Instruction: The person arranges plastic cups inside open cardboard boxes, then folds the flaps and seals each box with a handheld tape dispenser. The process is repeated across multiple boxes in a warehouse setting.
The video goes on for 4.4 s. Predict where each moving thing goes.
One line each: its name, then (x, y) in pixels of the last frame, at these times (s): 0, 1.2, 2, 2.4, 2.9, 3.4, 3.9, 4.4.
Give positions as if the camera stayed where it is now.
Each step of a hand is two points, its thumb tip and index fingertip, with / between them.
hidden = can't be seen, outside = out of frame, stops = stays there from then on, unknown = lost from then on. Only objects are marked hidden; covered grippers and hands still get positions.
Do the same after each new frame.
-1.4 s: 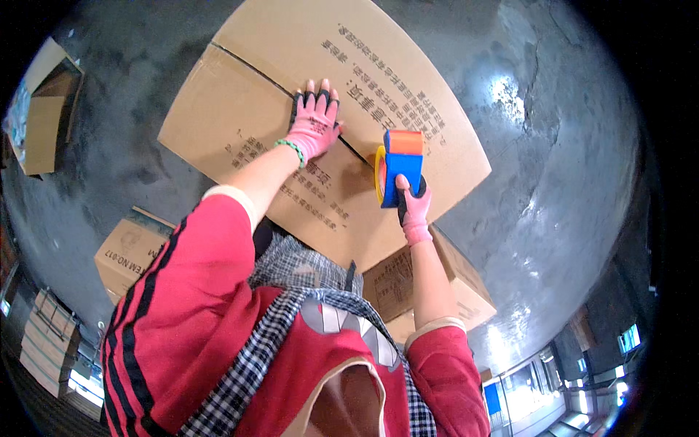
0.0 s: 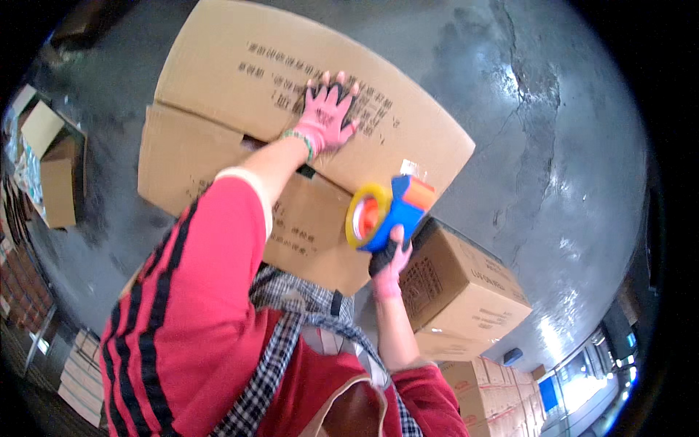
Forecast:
blue and orange tape dispenser: (390, 214) (381, 209) (399, 225) (364, 173) (349, 168) (336, 204) (337, 202) (261, 151)
left hand: (354, 123)/(353, 87) (283, 168)/(280, 153) (314, 142)/(317, 123) (296, 153)/(294, 140) (297, 140)/(294, 110) (363, 64)/(357, 42) (296, 144)/(307, 151) (136, 95)/(140, 97)
right hand: (398, 223)/(395, 216) (378, 226)/(388, 217) (403, 250)/(408, 227) (375, 182)/(370, 184) (350, 180)/(355, 182) (335, 223)/(357, 209) (337, 221)/(359, 206) (262, 174)/(288, 154)

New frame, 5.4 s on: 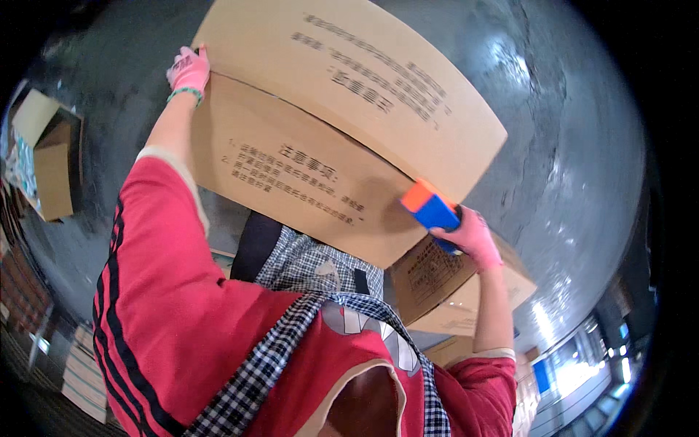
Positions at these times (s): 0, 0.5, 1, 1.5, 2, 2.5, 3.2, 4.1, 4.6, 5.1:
blue and orange tape dispenser: (431, 212) (427, 212) (426, 215) (393, 233) hidden hidden hidden (52, 157) (70, 188) (72, 180)
cardboard box of cups: (341, 131) (305, 122) (289, 123) (286, 112) (186, 52) stops
cardboard box of cups with white label: (44, 158) (44, 158) (44, 158) (44, 158) (44, 158) (44, 158) (44, 158) (44, 158) (49, 152) (56, 145)
left hand: (209, 49)/(191, 55) (395, 164)/(370, 137) (373, 165)/(359, 141) (382, 195)/(387, 171) (166, 161)/(172, 143) (239, 325)/(243, 323) (147, 299)/(153, 296) (67, 233)/(74, 237) (61, 194)/(60, 192) (70, 172)/(71, 175)
right hand: (431, 231)/(451, 213) (430, 228)/(443, 213) (425, 228)/(436, 218) (383, 244)/(402, 239) (356, 248)/(369, 248) (294, 187)/(318, 182) (169, 168)/(212, 158) (50, 166)/(58, 157) (64, 207)/(69, 196) (67, 192)/(74, 183)

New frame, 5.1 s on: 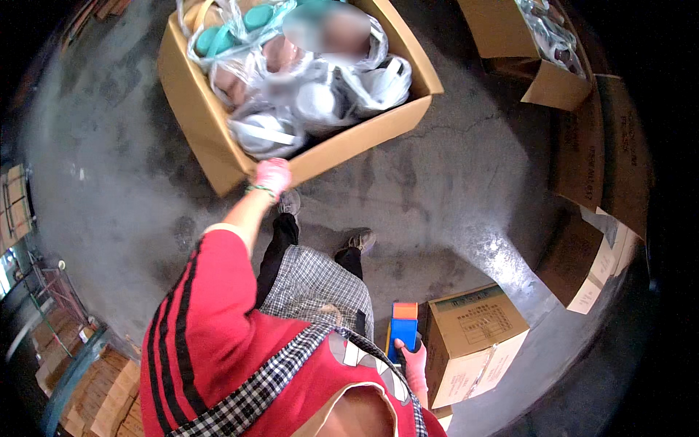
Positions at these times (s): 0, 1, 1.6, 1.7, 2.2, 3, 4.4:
blue and orange tape dispenser: (402, 330) hidden (466, 241) (473, 237) (485, 227) (452, 139) (438, 121)
cardboard box of cups with white label: (295, 82) (347, 108) (349, 95) (341, 96) (337, 99) (329, 106) (325, 88)
left hand: (286, 173)/(278, 173) (380, 215)/(389, 209) (438, 129)/(455, 106) (456, 110)/(469, 92) (396, 111)/(402, 91) (386, 99)/(395, 76) (173, 116)/(177, 115)
right hand: (396, 343)/(405, 339) (462, 255)/(444, 238) (460, 254)/(443, 239) (463, 251)/(446, 237) (494, 246)/(476, 231) (478, 153)/(453, 150) (436, 122)/(441, 128)

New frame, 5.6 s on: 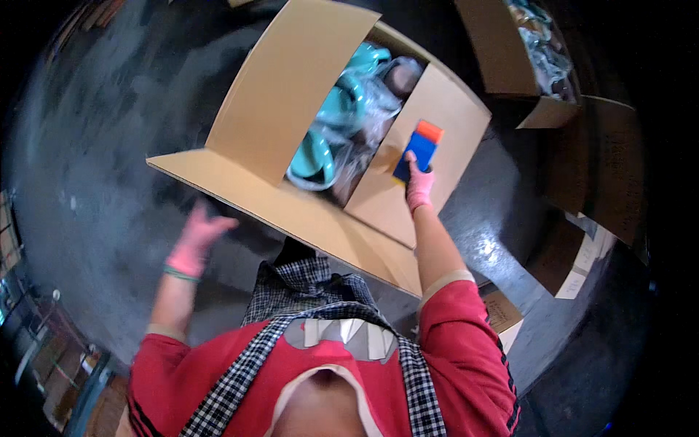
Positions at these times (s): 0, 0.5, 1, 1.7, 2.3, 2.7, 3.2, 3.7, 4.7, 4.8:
blue and orange tape dispenser: (417, 151) (511, 132) (501, 112) (413, 107) (415, 112) (391, 143) (384, 129) (313, 93) (459, 196) (457, 195)
cardboard box of cups with white label: (344, 142) (362, 108) (362, 106) (338, 111) (335, 107) (335, 111) (322, 98) (328, 116) (347, 127) (348, 131)
left hand: (229, 212)/(216, 181) (326, 142)/(276, 123) (316, 149)/(266, 128) (325, 138)/(279, 123) (361, 97)/(349, 69) (357, 93)/(346, 71) (346, 103)/(348, 106) (225, 67)/(227, 80) (390, 145)/(365, 121) (416, 158)/(386, 138)
right hand: (409, 152)/(413, 156) (513, 122)/(504, 131) (503, 103)/(491, 100) (416, 111)/(416, 115) (416, 119)/(419, 122) (398, 156)/(404, 139) (394, 145)/(400, 130) (315, 100)/(338, 93) (466, 205)/(472, 195) (462, 205)/(468, 195)

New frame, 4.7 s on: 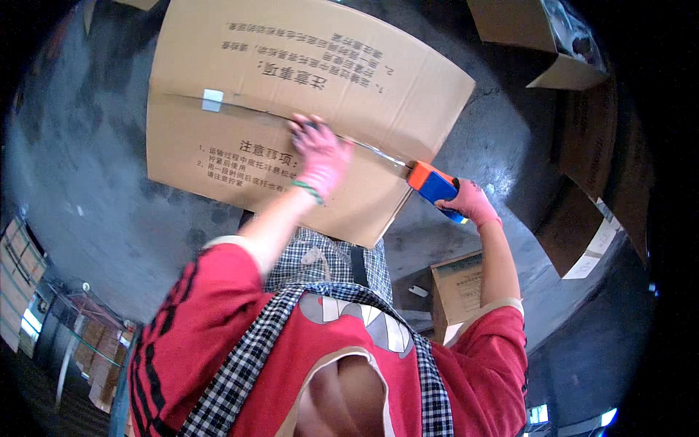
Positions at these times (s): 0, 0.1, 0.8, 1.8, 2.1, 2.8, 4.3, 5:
blue and orange tape dispenser: (436, 189) (433, 187) (416, 175) (502, 257) (573, 209) (526, 206) (441, 250) (471, 251)
cardboard box of cups with white label: (300, 118) (307, 121) (328, 119) (330, 1) stops
cardboard box of cups: (546, 38) (546, 38) (546, 38) (546, 38) (546, 38) (546, 38) (536, 1) (496, 16)
left hand: (345, 138)/(310, 116) (382, 146)/(340, 129) (395, 187)/(401, 168) (317, 228)/(311, 216) (589, 108)/(577, 88) (491, 30)/(457, 14) (474, 52)/(466, 50) (491, 140)/(503, 150)
right hand: (441, 203)/(455, 187) (437, 202)/(450, 185) (412, 185)/(424, 178) (492, 266)/(491, 264) (574, 215)/(566, 214) (528, 208)/(518, 215) (442, 251)/(431, 258) (486, 254)/(468, 246)

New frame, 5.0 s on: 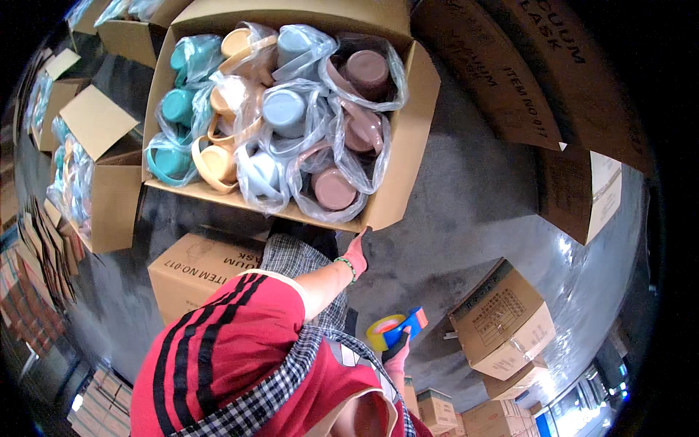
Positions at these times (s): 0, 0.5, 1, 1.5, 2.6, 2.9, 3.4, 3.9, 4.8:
blue and orange tape dispenser: (398, 331) (419, 291) (450, 217) (360, 135) (384, 147) (380, 145) (385, 143) (387, 135) (386, 136)
cardboard box of cups: (278, 120) (279, 129) (276, 130) (247, 122) (240, 125) (242, 123) (236, 125) (257, 138) (248, 148)
left hand: (369, 225)/(384, 226) (364, 198)/(364, 176) (319, 170)/(322, 146) (179, 178)/(162, 174) (200, 146)/(197, 135) (151, 168)/(158, 166) (152, 193)/(151, 190) (190, 199)/(185, 180) (135, 216)/(154, 218)
right hand: (412, 329)/(400, 325) (449, 248)/(435, 230) (458, 244)/(446, 224) (350, 143)/(361, 145) (383, 141)/(394, 147) (382, 138)/(390, 143) (388, 139)/(393, 141) (385, 130)/(392, 135) (389, 138)/(397, 139)

